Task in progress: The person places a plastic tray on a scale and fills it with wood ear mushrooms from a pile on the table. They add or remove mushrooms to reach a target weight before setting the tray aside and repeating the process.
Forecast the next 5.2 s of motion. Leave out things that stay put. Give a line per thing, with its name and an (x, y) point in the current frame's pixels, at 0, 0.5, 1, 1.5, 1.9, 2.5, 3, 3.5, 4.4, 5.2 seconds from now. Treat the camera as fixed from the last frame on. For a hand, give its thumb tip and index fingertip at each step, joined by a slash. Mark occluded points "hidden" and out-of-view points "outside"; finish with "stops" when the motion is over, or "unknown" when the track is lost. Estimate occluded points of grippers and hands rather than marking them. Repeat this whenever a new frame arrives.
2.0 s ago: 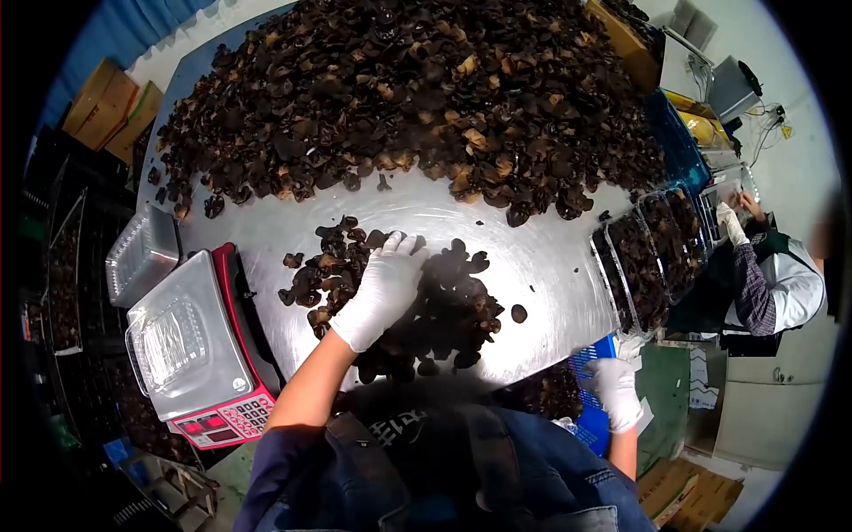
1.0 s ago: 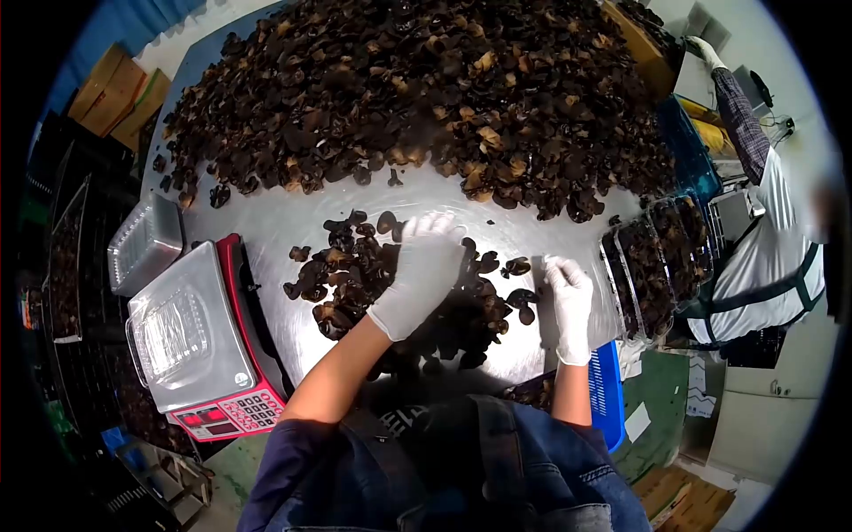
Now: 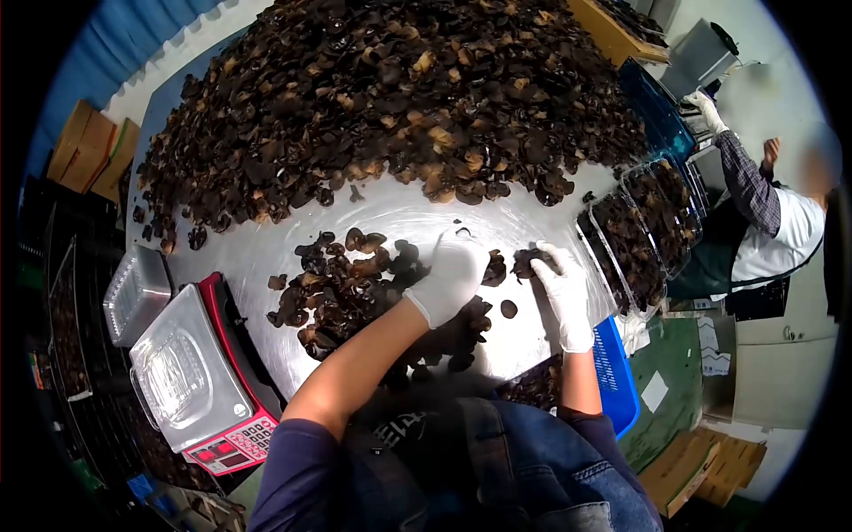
left hand: (471, 269)/(467, 265) (476, 263)/(471, 263) (511, 304)/(508, 302) (492, 271)/(486, 244) (479, 291)/(474, 255) (481, 292)/(473, 269) (475, 300)/(475, 288) (430, 187)/(422, 178) (439, 198)/(435, 188) (443, 264)/(439, 251)
right hand: (535, 264)/(538, 248) (537, 274)/(550, 245) (536, 271)/(538, 246) (535, 209)/(554, 180) (545, 192)/(551, 180) (585, 309)/(590, 302) (506, 244)/(513, 221) (533, 189)/(533, 186) (545, 248)/(554, 220) (556, 254)/(563, 229)

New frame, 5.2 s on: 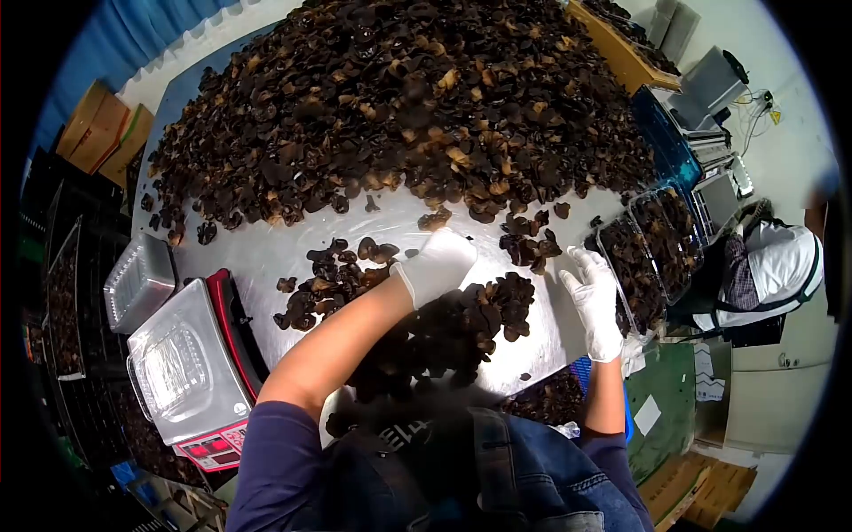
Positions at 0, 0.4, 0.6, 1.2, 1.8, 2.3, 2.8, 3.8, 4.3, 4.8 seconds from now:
left hand: (452, 279)/(450, 266) (453, 277)/(447, 258) (452, 275)/(448, 259) (548, 378)/(549, 368) (526, 307)/(526, 303) (504, 256)/(507, 244) (502, 293)/(511, 276) (432, 210)/(423, 196) (425, 231)/(420, 214) (453, 218)/(451, 194)
right hand: (563, 275)/(571, 251) (551, 245)/(550, 229) (532, 227)/(527, 217) (614, 336)/(618, 320) (561, 270)/(558, 269) (572, 347)/(572, 348) (546, 242)/(551, 215) (504, 256)/(507, 233) (512, 243)/(513, 232) (480, 213)/(484, 186)

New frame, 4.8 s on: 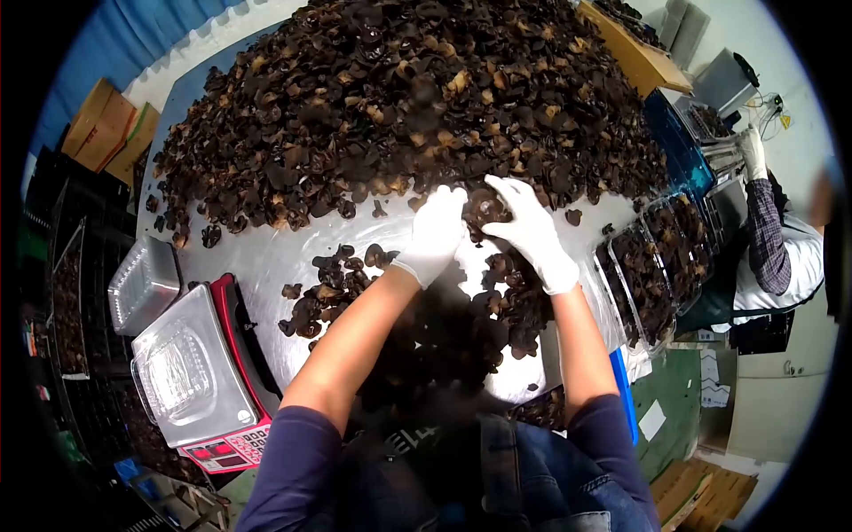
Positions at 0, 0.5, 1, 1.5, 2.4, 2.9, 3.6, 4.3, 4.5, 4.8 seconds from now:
left hand: (462, 225)/(461, 200) (447, 272)/(442, 270) (474, 276)/(475, 275) (515, 339)/(522, 335) (450, 275)/(465, 260) (447, 234)/(444, 218) (482, 300)/(488, 278) (492, 278)/(484, 249) (496, 262)/(494, 233) (511, 265)/(520, 236)
right hand: (491, 221)/(495, 193) (516, 304)/(515, 293) (531, 284)/(534, 279) (547, 277)/(541, 263) (522, 230)/(527, 226) (563, 272)/(565, 258) (552, 207)/(560, 178) (558, 229)/(556, 208) (561, 257)/(556, 239) (562, 206)/(568, 183)

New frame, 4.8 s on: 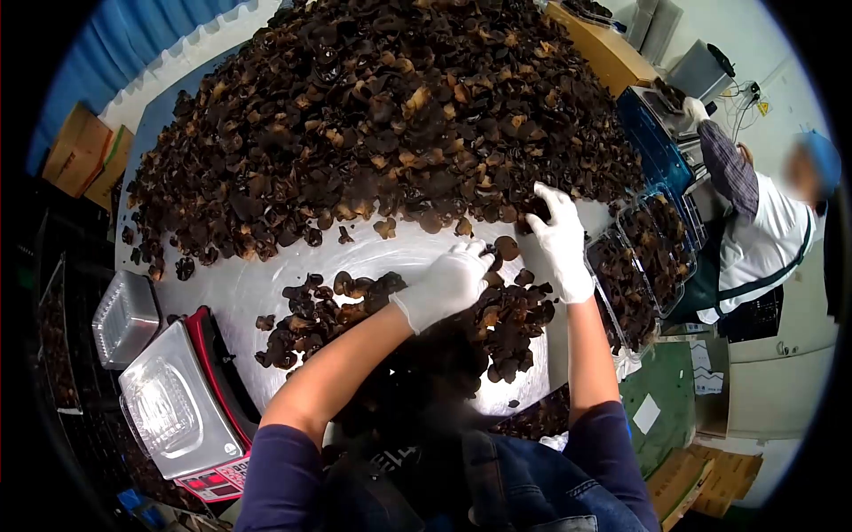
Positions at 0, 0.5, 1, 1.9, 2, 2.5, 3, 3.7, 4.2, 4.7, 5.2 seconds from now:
left hand: (482, 284)/(490, 253) (474, 307)/(491, 277) (483, 279)/(490, 240) (510, 261)/(519, 224) (515, 262)/(524, 222) (520, 341)/(522, 309) (412, 255)/(422, 230) (433, 233)/(436, 215) (388, 249)/(389, 248) (334, 257)/(325, 236) (163, 418)/(148, 398)
right hand: (533, 219)/(538, 195) (535, 283)/(536, 275) (538, 225)/(539, 211) (586, 328)/(583, 307) (571, 287)/(574, 261) (527, 308)/(526, 289) (456, 285)/(441, 272) (526, 256)/(517, 247) (470, 257)/(468, 243) (515, 404)/(568, 357) (460, 401)/(510, 358)

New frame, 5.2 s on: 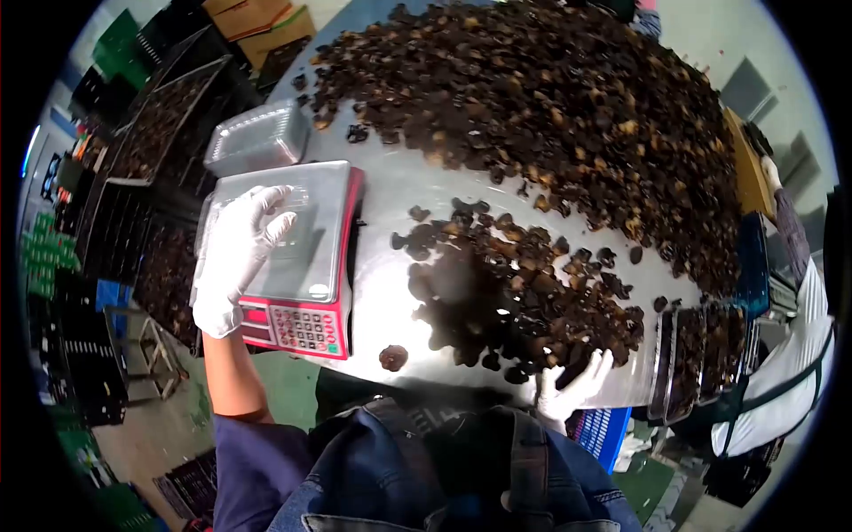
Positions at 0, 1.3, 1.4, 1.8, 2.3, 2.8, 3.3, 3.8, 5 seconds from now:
handful of wood ear mushrooms: hidden (476, 315) (476, 315) (476, 306) (484, 290) (253, 198) (255, 211) stops
left hand: (290, 218)/(286, 192) (420, 339)/(420, 320) (439, 331)/(442, 287) (458, 318)/(481, 257) (462, 295)/(472, 271) (238, 225)/(236, 186) (236, 235)/(217, 182) (238, 213)/(203, 183) (173, 218)/(171, 201)
right hand: (542, 367)/(599, 351) (507, 375)/(511, 367) (511, 354)/(527, 326) (481, 335)/(488, 266) (480, 298)/(486, 267) (261, 212)/(247, 177) (270, 234)/(264, 184) (265, 247)/(258, 185) (300, 213)/(299, 195)

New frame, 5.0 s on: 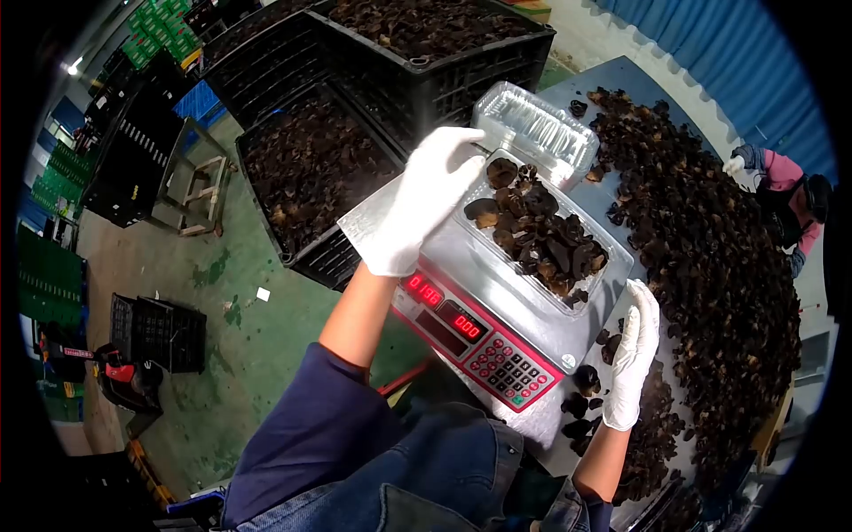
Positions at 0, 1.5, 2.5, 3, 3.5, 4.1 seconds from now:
clear plastic tray: (535, 231) (535, 231) (668, 449) (679, 529) (668, 529) (668, 529)
handful of wood ear mushrooms: (537, 231) (537, 231) (667, 448) (680, 530) (668, 529) (668, 529)
left hand: (476, 163)/(479, 138) (506, 218)/(495, 161) (653, 415)/(676, 382) (633, 375)/(650, 352) (614, 162)/(614, 149) (538, 148)/(542, 145)
right hand: (630, 308)/(630, 285) (611, 293)/(634, 274) (677, 494)/(685, 483) outside outside outside

